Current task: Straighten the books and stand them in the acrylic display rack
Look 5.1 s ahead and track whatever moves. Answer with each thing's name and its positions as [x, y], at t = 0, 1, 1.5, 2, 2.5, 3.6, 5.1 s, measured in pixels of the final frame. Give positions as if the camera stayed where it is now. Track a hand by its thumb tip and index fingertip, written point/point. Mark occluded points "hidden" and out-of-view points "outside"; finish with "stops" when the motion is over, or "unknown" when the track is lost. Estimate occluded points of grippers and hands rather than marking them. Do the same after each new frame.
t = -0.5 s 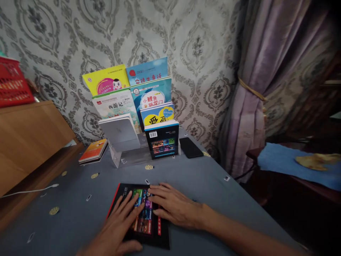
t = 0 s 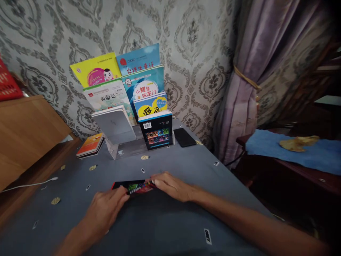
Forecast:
red and black paperback book: [133, 188] [157, 197] [158, 195] [167, 192] [173, 191] [170, 189] [179, 183]
left hand: [126, 195]/[126, 200] [153, 167]/[154, 170] [153, 171]/[152, 174] [162, 168]/[160, 170] [162, 173]/[165, 169] [158, 171]/[159, 170] [172, 163]/[175, 160]
right hand: [152, 181]/[156, 195] [177, 164]/[171, 160] [172, 172]/[165, 169] [178, 155]/[175, 152] [181, 154]/[176, 153] [195, 188]/[185, 178] [183, 160]/[175, 156]

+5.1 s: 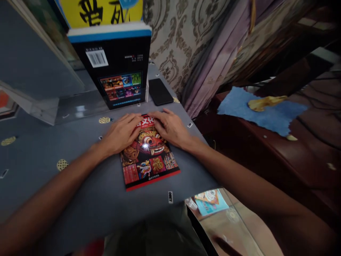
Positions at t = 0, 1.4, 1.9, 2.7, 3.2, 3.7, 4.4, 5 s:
red and black paperback book: [147, 148] [145, 149] [144, 149] [116, 151] [117, 149] stops
left hand: [140, 127]/[144, 121] [140, 128]/[146, 121] [138, 127]/[138, 121] [145, 139]/[144, 133] [152, 144]/[145, 133] [152, 140]/[147, 133] stops
right hand: [154, 122]/[145, 117] [180, 191]/[166, 182] [186, 189]/[175, 181] [161, 134]/[151, 130] [163, 129]/[154, 126] [166, 123]/[158, 117] [169, 122]/[160, 117] [161, 131]/[154, 129]

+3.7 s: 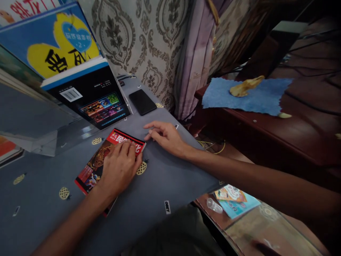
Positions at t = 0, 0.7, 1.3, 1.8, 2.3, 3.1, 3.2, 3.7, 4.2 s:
red and black paperback book: [109, 166] [109, 167] [108, 167] [106, 170] [105, 161] [107, 159] [107, 159] [107, 160] [104, 165]
left hand: [139, 151]/[135, 146] [138, 151]/[137, 146] [141, 152]/[137, 145] [118, 181]/[121, 159] [130, 194]/[130, 165] [119, 191]/[125, 177] [118, 190]/[125, 177] [114, 189]/[124, 179] [116, 194]/[122, 182]
right hand: [149, 133]/[141, 129] [150, 131]/[142, 128] [146, 141]/[140, 140] [137, 155]/[134, 144] [123, 145]/[121, 134] [124, 160]/[117, 158] [123, 167]/[114, 166] [124, 173]/[111, 172] [124, 198]/[115, 197]

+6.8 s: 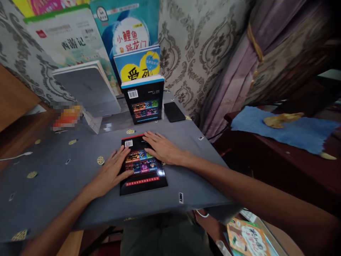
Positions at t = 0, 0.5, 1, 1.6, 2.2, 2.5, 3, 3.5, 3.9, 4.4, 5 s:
red and black paperback book: [141, 162] [145, 152] stops
left hand: [131, 168]/[131, 149] [147, 142]/[147, 134] [147, 143]/[150, 135] [147, 143]/[154, 139] [146, 145]/[154, 140] [146, 144]/[154, 139] [149, 138]/[156, 135] [149, 138]/[159, 134] [145, 169]/[158, 170] [146, 175]/[157, 176] [137, 153]/[141, 147]
right hand: [145, 148]/[142, 137] [150, 141]/[148, 131] [161, 130]/[154, 125] [163, 127]/[155, 122] [162, 130]/[155, 123] [166, 128]/[161, 123] [165, 130]/[158, 123] [164, 130]/[157, 124] [163, 132]/[156, 126] [161, 160]/[152, 156] [160, 169]/[156, 170]

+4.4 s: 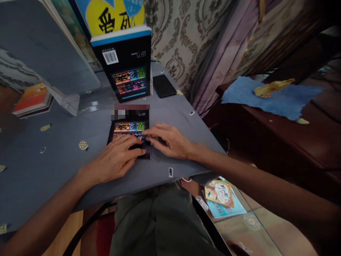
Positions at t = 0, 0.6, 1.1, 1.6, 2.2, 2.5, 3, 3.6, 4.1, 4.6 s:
red and black paperback book: [130, 131] [130, 132] [128, 133] [130, 131] [132, 133] [121, 134] [120, 132] [123, 132] [121, 131] [121, 129]
left hand: [135, 155]/[147, 155] [123, 134]/[127, 127] [115, 124]/[116, 116] [122, 128]/[124, 123] [150, 117]/[142, 116] [151, 118]/[144, 113] [149, 117]/[145, 118] [134, 145]/[137, 129] [133, 156]/[136, 135] [130, 151]/[135, 142]
right hand: [150, 138]/[140, 135] [149, 147]/[145, 149] [150, 141]/[146, 145] [150, 142]/[146, 146] [151, 105]/[144, 105] [153, 104]/[146, 104] [155, 102]/[148, 102] [149, 114]/[150, 118] [143, 112]/[139, 111] [139, 129]/[132, 130]

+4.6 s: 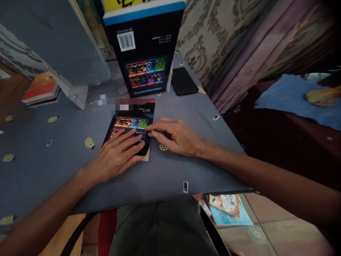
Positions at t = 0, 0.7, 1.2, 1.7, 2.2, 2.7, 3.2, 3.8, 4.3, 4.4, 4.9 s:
red and black paperback book: [131, 130] [129, 130] [132, 130] [129, 129] [130, 130] [129, 129] [128, 129] [127, 130] [122, 130] [123, 131] [131, 135]
left hand: [139, 156]/[146, 146] [138, 154]/[145, 145] [126, 125]/[131, 120] [114, 111]/[113, 102] [124, 117]/[120, 107] [120, 115]/[116, 105] [120, 116]/[117, 107] [117, 115]/[116, 106] [108, 112]/[109, 104] [110, 113]/[110, 106] [111, 117]/[110, 108]
right hand: [152, 133]/[143, 132] [148, 156]/[139, 158] [154, 112]/[150, 111] [144, 123]/[145, 108] [144, 125]/[141, 111] [141, 110]/[146, 93] [142, 109]/[142, 104] [141, 103]/[143, 98] [133, 127]/[134, 116] [133, 127]/[136, 118] [139, 131]/[146, 123]

